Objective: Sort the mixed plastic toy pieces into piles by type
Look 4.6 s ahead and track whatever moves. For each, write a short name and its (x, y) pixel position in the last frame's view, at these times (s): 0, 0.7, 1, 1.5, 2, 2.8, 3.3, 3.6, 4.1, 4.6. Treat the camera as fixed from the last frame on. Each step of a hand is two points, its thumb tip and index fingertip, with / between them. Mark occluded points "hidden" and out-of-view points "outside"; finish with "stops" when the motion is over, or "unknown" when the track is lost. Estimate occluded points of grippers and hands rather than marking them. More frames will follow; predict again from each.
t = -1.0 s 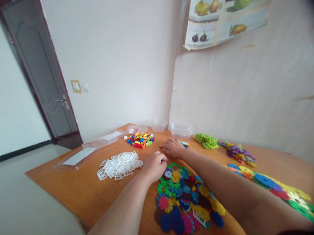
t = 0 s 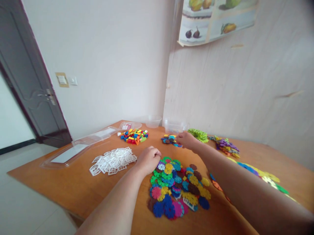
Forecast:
small blue snowflake disc: hidden (178, 167) (176, 147) hidden hidden hidden hidden hidden hidden hidden
small yellow snowflake disc: (169, 168) (169, 168) (169, 168) (169, 168) (168, 165) (173, 146) (173, 146) hidden hidden hidden
small yellow snowflake disc: hidden hidden hidden hidden hidden (168, 164) (167, 163) (170, 155) hidden hidden

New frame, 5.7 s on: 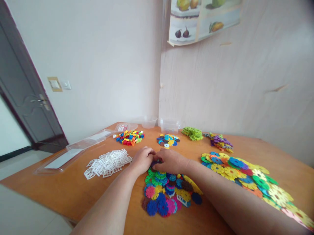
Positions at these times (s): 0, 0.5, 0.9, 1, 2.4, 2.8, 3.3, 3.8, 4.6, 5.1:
large purple snowflake disc: (156, 163) (165, 148) (197, 149) (206, 156) (251, 165) (251, 166) stops
small yellow snowflake disc: hidden hidden hidden hidden hidden (187, 175) (186, 173) (182, 170) (166, 145) (166, 145)
right hand: (155, 168)/(156, 165) (168, 145)/(168, 149) (199, 145)/(199, 148) (207, 151)/(208, 153) (253, 156)/(257, 163) (224, 153)/(226, 158) (187, 176)/(193, 176) (184, 166)/(186, 170) (181, 152)/(181, 152) (190, 165)/(191, 163)

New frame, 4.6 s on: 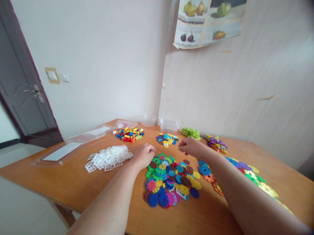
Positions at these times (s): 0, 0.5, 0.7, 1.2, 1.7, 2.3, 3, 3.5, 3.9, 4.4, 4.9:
small brown snowflake disc: (186, 162) (186, 162) (186, 161) (183, 157) (166, 146) hidden hidden hidden hidden hidden hidden
small white snowflake disc: hidden hidden hidden hidden hidden hidden (169, 160) (168, 146) stops
right hand: (180, 150)/(180, 150) (188, 163)/(189, 161) (188, 164)/(188, 161) (185, 160)/(183, 156) (175, 146)/(176, 142) (171, 164)/(166, 161) (171, 160)/(172, 159) (171, 153)/(170, 151) (166, 172)/(164, 168) (172, 149)/(173, 148) (172, 157)/(171, 155)

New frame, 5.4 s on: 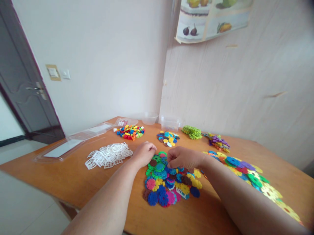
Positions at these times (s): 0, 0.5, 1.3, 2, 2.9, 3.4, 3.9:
large blue snowflake disc: (165, 160) (165, 160) (165, 160) (165, 160) (169, 152) (212, 141) (244, 161)
right hand: (172, 168)/(171, 167) (176, 143)/(178, 141) (167, 171)/(163, 169) (177, 143)/(177, 141) (170, 151)/(172, 150) (213, 137)/(214, 140) (246, 155)/(246, 158)

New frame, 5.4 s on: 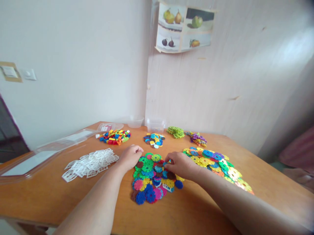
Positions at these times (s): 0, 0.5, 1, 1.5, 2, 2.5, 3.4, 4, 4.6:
small light blue snowflake disc: (165, 164) (165, 160) (156, 143) hidden hidden hidden hidden hidden hidden
left hand: (140, 153)/(143, 153) (140, 153)/(143, 154) (140, 153)/(143, 154) (139, 153)/(143, 153) (139, 153)/(142, 153) (138, 153)/(142, 154) (140, 150)/(140, 151) (144, 166)/(139, 164) (149, 148)/(146, 147)
right hand: (167, 166)/(166, 163) (167, 162)/(165, 162) (160, 142)/(161, 139) (165, 162)/(166, 161) (162, 160)/(165, 158) (157, 145)/(160, 148) (184, 214)/(188, 219) (181, 211)/(184, 214) (181, 211)/(181, 212)

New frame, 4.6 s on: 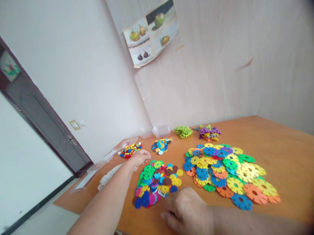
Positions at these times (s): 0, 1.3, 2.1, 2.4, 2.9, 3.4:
left hand: (151, 157)/(149, 156) (156, 167)/(159, 168) (162, 152)/(162, 150) (170, 169)/(170, 166) (170, 169)/(168, 167) (160, 151)/(159, 149)

